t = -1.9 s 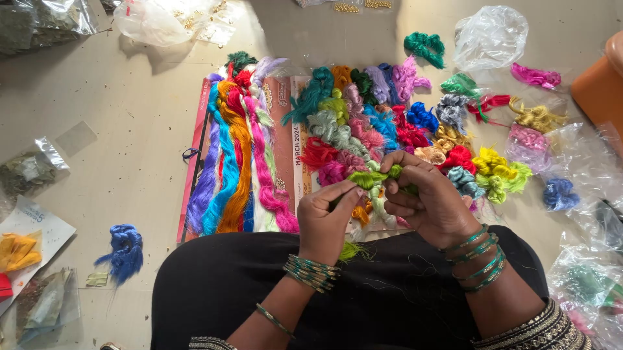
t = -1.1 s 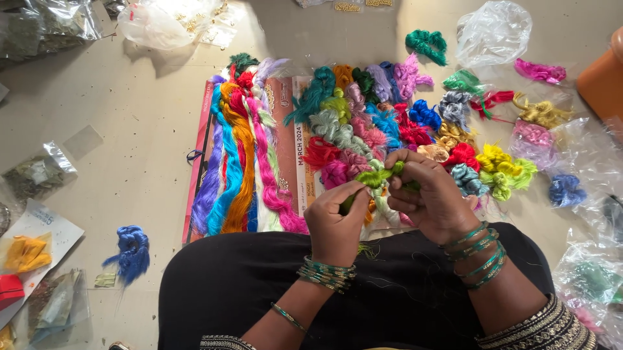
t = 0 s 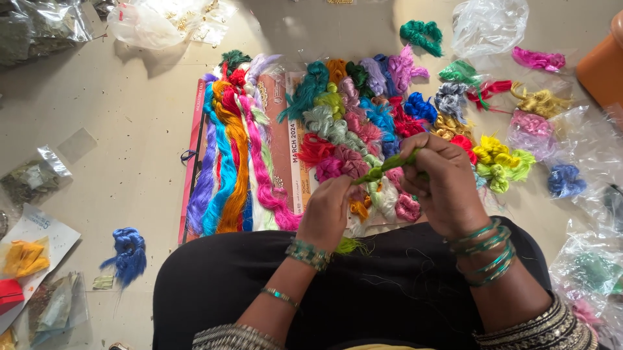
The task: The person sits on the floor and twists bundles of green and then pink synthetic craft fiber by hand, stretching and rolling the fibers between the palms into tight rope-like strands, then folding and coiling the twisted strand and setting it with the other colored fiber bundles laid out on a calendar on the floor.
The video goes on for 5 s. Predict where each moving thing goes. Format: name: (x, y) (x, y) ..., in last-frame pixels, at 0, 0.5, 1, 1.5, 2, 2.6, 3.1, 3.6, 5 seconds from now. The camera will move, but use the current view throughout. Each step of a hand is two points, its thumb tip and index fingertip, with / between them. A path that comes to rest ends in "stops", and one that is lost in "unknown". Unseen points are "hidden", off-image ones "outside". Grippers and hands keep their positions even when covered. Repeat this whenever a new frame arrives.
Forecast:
lime green fiber bundle: (380, 171) (383, 161) (355, 178) (369, 158) (395, 198) (354, 209) (386, 198) (422, 219) (404, 231)
left hand: (348, 190)/(351, 180) (337, 189)/(339, 176) (352, 209)/(342, 160) (333, 195)/(329, 191) (318, 205)/(318, 201) (381, 233)/(384, 195) (330, 196)/(330, 194) (345, 221)/(345, 224) (368, 220)/(371, 212)
right hand: (415, 157)/(406, 156) (431, 152)/(417, 146) (375, 150)/(345, 153) (402, 130)/(376, 133) (477, 160)/(449, 173) (358, 181)/(333, 197) (419, 200)/(385, 205) (450, 231)/(414, 238) (437, 266)/(437, 234)

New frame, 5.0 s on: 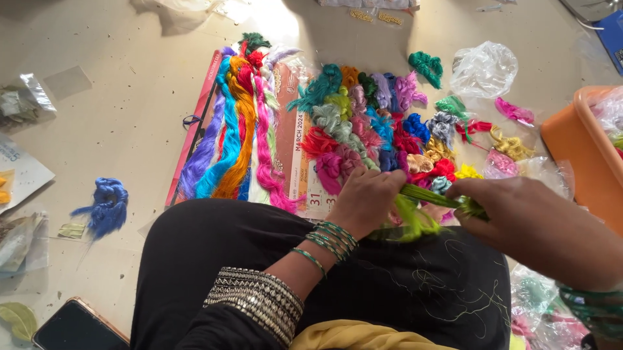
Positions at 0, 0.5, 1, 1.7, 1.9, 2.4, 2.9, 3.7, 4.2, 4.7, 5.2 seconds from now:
lime green fiber bundle: (428, 197) (448, 201) (458, 236) (490, 238) (506, 230) (484, 233) (476, 234) (477, 231) (485, 225) (472, 229) (473, 233)
left hand: (392, 189)/(398, 182) (375, 211)/(374, 217) (364, 207)/(368, 206) (496, 262)/(491, 232) (495, 241)/(491, 232) (449, 243)/(445, 237) (429, 233)/(427, 217) (471, 208)/(481, 210) (461, 228)/(462, 240) (383, 235)/(377, 229) (469, 223)/(478, 165)
right hand: (459, 222)/(459, 200) (493, 210)/(484, 196) (503, 239)/(488, 212) (504, 249)/(507, 231) (504, 247)/(513, 230) (517, 237)/(526, 227) (515, 237)/(525, 227) (512, 232)/(523, 219) (519, 227)/(526, 213) (532, 230)/(536, 220) (524, 233)/(532, 224)

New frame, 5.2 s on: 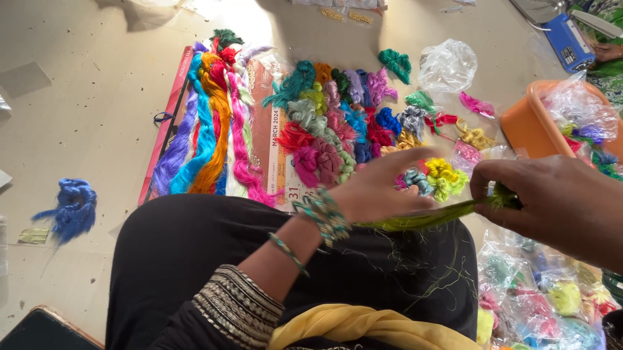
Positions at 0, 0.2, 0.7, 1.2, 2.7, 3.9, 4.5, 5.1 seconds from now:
lime green fiber bundle: (438, 216) (483, 200) (426, 211) (435, 227) (404, 144) (400, 156) (407, 164) (404, 175)
left hand: (434, 207)/(441, 152) (487, 227)/(490, 194) (341, 210)/(344, 207) (416, 224)/(427, 151) (327, 160)/(323, 155) (324, 163)/(327, 157) (329, 171)/(332, 159) (327, 178)/(324, 175)
right hand: (482, 212)/(489, 204) (479, 209)/(482, 192) (489, 223)/(493, 212) (475, 223)/(483, 212) (461, 149)/(469, 149) (457, 164)/(459, 167) (461, 165)/(464, 164) (457, 193)/(454, 172)

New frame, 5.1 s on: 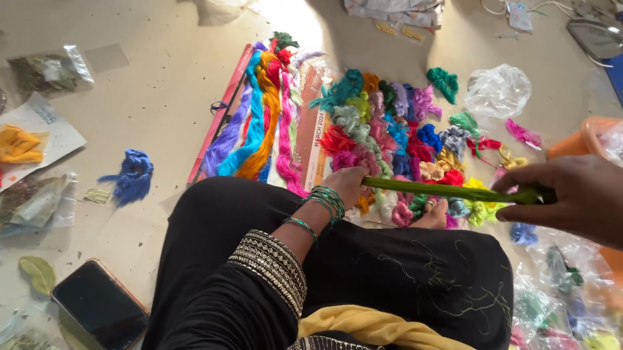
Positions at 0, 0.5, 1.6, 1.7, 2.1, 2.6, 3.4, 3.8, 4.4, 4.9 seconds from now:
lime green fiber bundle: (448, 192) (454, 242) (458, 245) (484, 245) (510, 243) (475, 245) (497, 248) (470, 244) (500, 250) (505, 249)
left hand: (366, 185)/(363, 182) (368, 222)/(369, 220) (418, 202)/(424, 190) (464, 243)/(467, 220) (496, 247)/(493, 239) (417, 236)/(414, 237) (479, 245)/(470, 238) (390, 223)/(386, 223) (494, 281)/(512, 175) (480, 224)/(476, 219)
right hand: (506, 216)/(504, 195) (502, 263)/(495, 242) (512, 262)/(501, 239) (513, 262)/(502, 240) (510, 259)/(512, 239) (519, 259)/(516, 242) (514, 264)/(516, 246) (522, 264)/(520, 246) (519, 264)/(516, 249) (514, 271)/(502, 235)

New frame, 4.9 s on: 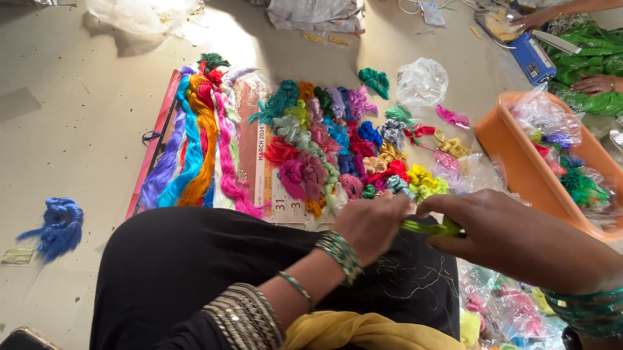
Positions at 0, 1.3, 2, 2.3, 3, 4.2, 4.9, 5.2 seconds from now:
lime green fiber bundle: (423, 228) (363, 194) (363, 157) (350, 168) (355, 159) (336, 131) (346, 172) (342, 171)
left hand: (404, 209)/(400, 206) (343, 221)/(349, 150) (314, 184)/(318, 175) (356, 194)/(343, 131) (336, 171)/(334, 170) (279, 135)/(278, 154) (314, 200)/(313, 169) (358, 186)/(354, 146)
right hand: (429, 247)/(417, 216) (382, 196)/(389, 188) (393, 153)/(395, 146) (365, 163)/(371, 162) (366, 162)/(368, 154) (397, 138)/(392, 120) (381, 155)/(368, 140) (360, 168)/(333, 150)

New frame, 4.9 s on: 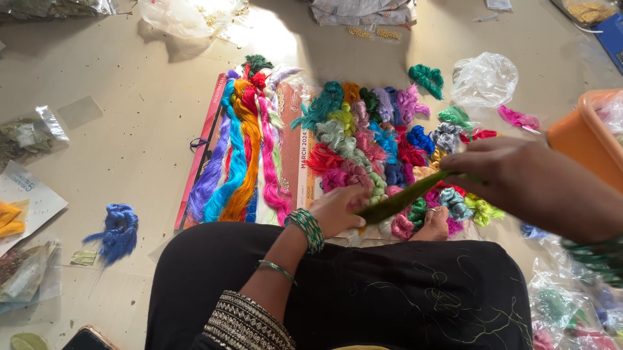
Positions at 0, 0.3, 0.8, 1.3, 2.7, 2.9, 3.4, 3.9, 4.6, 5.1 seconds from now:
lime green fiber bundle: (404, 197) (403, 208) (389, 175) (386, 199) (346, 194) (346, 194) (357, 176) (343, 184) (355, 160) (346, 165)
left hand: (364, 223)/(364, 187) (421, 222)/(418, 173) (372, 183)/(382, 199) (372, 199)/(370, 216) (332, 172)/(343, 178) (349, 181)/(357, 189) (353, 174)/(368, 189) (340, 163)/(355, 174) (352, 160)/(361, 169) (345, 168)/(344, 183)
right hand: (453, 186)/(435, 165) (427, 206)/(393, 180) (426, 184)/(415, 170) (441, 224)/(423, 199) (392, 262)/(378, 244) (394, 211)/(368, 180) (372, 153)/(364, 136) (371, 176)/(353, 155) (381, 169)/(386, 155) (375, 165)/(380, 155)

